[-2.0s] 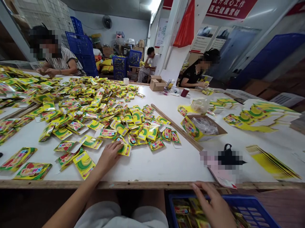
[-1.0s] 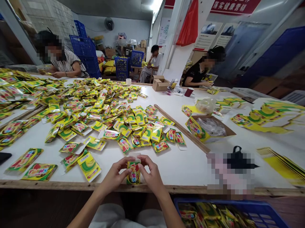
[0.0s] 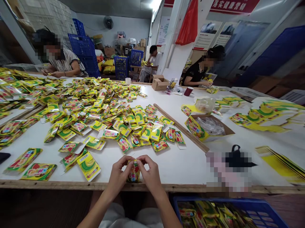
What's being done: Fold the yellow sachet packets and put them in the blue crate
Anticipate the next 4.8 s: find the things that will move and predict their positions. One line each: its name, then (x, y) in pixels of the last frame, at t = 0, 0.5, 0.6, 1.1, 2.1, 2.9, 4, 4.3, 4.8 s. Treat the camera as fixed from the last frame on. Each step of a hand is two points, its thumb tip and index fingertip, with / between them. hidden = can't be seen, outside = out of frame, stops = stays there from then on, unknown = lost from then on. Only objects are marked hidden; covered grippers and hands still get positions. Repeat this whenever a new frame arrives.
yellow sachet packet: (134, 172) (179, 193) (200, 214) hidden hidden hidden hidden hidden hidden
yellow sachet packet: (124, 144) (124, 144) (125, 146) (135, 169) (131, 172) (196, 206) hidden hidden hidden
yellow sachet packet: (111, 134) (111, 134) (111, 134) (111, 134) (111, 134) (111, 134) (135, 171) (133, 171) (131, 173)
left hand: (133, 162)/(135, 161) (123, 153)/(133, 148) (121, 151)/(133, 146) (136, 164)/(132, 156) (132, 163)/(133, 161) (111, 149)/(114, 138) (131, 166)/(131, 157) (132, 164)/(134, 156) (131, 163)/(133, 160)
right hand: (139, 160)/(136, 161) (176, 178)/(174, 180) (191, 191)/(191, 193) (141, 167)/(142, 162) (137, 162)/(135, 162) (195, 186)/(194, 185) (141, 166)/(144, 158) (139, 166)/(136, 161) (140, 163)/(138, 161)

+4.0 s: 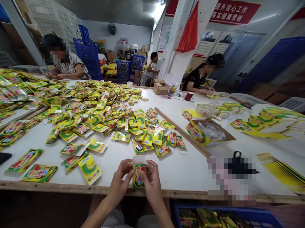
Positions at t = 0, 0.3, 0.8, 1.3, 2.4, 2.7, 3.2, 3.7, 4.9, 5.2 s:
yellow sachet packet: (139, 175) (137, 175) (135, 177) (136, 178) (191, 200) hidden hidden hidden hidden hidden
yellow sachet packet: (90, 169) (90, 169) (90, 169) (90, 169) (90, 169) (96, 169) (137, 177) (136, 174) (174, 190) hidden
left hand: (133, 170)/(133, 161) (134, 168)/(136, 160) (132, 167)/(134, 164) (133, 174)/(135, 168) (97, 172)/(107, 165) (88, 174)/(102, 165) (129, 169)/(130, 162) (130, 167)/(134, 162) (126, 151)/(128, 143) (123, 142)/(124, 134)
right hand: (142, 170)/(146, 162) (141, 170)/(137, 165) (141, 167)/(139, 165) (139, 173)/(136, 170) (188, 183)/(186, 183) (175, 182)/(171, 181) (140, 172)/(140, 167) (142, 165)/(139, 162) (176, 178)/(174, 179) (205, 197)/(204, 195)

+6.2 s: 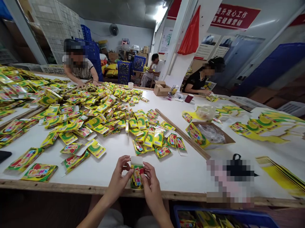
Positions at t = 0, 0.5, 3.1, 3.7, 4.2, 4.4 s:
pile of yellow sachet packets: (107, 118) (107, 118) (90, 122) (113, 139) (119, 137) (122, 134)
yellow sachet packet: hidden hidden (123, 174) (123, 174) (123, 174) (135, 168)
left hand: (133, 168)/(132, 159) (138, 169)/(140, 170) (74, 119)/(69, 115) (103, 125)/(100, 120) (117, 134)/(115, 125) (137, 170)/(136, 156)
right hand: (143, 173)/(143, 163) (144, 170)/(141, 166) (92, 112)/(98, 115) (124, 126)/(123, 123) (130, 154)/(126, 154) (149, 160)/(146, 163)

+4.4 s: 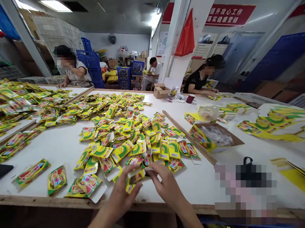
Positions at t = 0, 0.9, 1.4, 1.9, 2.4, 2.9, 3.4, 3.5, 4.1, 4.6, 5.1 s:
yellow sachet packet: (136, 178) (152, 188) (150, 189) (150, 190) (149, 187) (148, 190) hidden hidden hidden hidden hidden
yellow sachet packet: (116, 175) (116, 175) (116, 175) (116, 175) (116, 175) (116, 175) (127, 189) (127, 189) (145, 191) stops
left hand: (137, 181)/(135, 165) (150, 185)/(154, 178) (151, 180)/(154, 176) (150, 185)/(153, 184) (149, 185)/(148, 176) (148, 186)/(151, 186) (117, 193)/(136, 183) (119, 193)/(136, 183) (141, 185)/(141, 175) (140, 181)/(143, 176) (144, 179)/(144, 177)
right hand: (149, 170)/(146, 174) (159, 181)/(155, 179) (157, 177)/(154, 178) (156, 185)/(154, 180) (151, 180)/(150, 182) (152, 186)/(147, 184) (205, 213)/(202, 213) (185, 207)/(182, 208) (150, 183)/(149, 178) (151, 179)/(148, 176) (149, 177)/(147, 177)

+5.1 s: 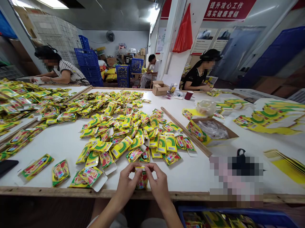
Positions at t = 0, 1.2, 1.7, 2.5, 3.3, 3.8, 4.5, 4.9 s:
yellow sachet packet: (134, 155) (136, 154) (141, 166) (141, 176) (140, 180) hidden hidden hidden
yellow sachet packet: (122, 147) (122, 147) (122, 147) (122, 147) (122, 147) (122, 144) (137, 176) (137, 178)
left hand: (141, 170)/(142, 167) (135, 165)/(137, 153) (141, 177)/(136, 162) (136, 173)/(140, 163) (138, 172)/(141, 169) (124, 148)/(123, 140) (136, 169)/(138, 165) (137, 171)/(139, 168)
right hand: (146, 168)/(144, 168) (171, 180)/(170, 183) (147, 169)/(149, 162) (147, 168)/(144, 164) (145, 171)/(142, 171) (192, 190)/(191, 189) (144, 167)/(140, 165) (141, 170)/(139, 168)

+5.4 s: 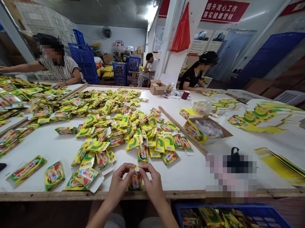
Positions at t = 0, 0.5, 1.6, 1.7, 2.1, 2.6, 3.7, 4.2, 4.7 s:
yellow sachet packet: (98, 146) (98, 146) (137, 178) (138, 179) (139, 180) (139, 181) hidden hidden hidden
yellow sachet packet: (102, 159) (102, 159) (102, 159) (102, 159) (102, 159) (102, 159) (106, 159) (133, 175) (137, 180)
left hand: (135, 170)/(136, 168) (135, 174)/(138, 171) (132, 173)/(133, 166) (134, 174)/(136, 170) (136, 169)/(137, 164) (138, 173)/(141, 170) (113, 154)/(116, 156) (131, 165)/(129, 168) (136, 175)/(140, 171)
right hand: (141, 168)/(139, 168) (138, 172)/(136, 171) (144, 176)/(143, 169) (145, 175)/(142, 169) (144, 169)/(142, 169) (143, 172)/(140, 170) (171, 186)/(168, 188) (139, 180)/(141, 173) (142, 173)/(137, 175)

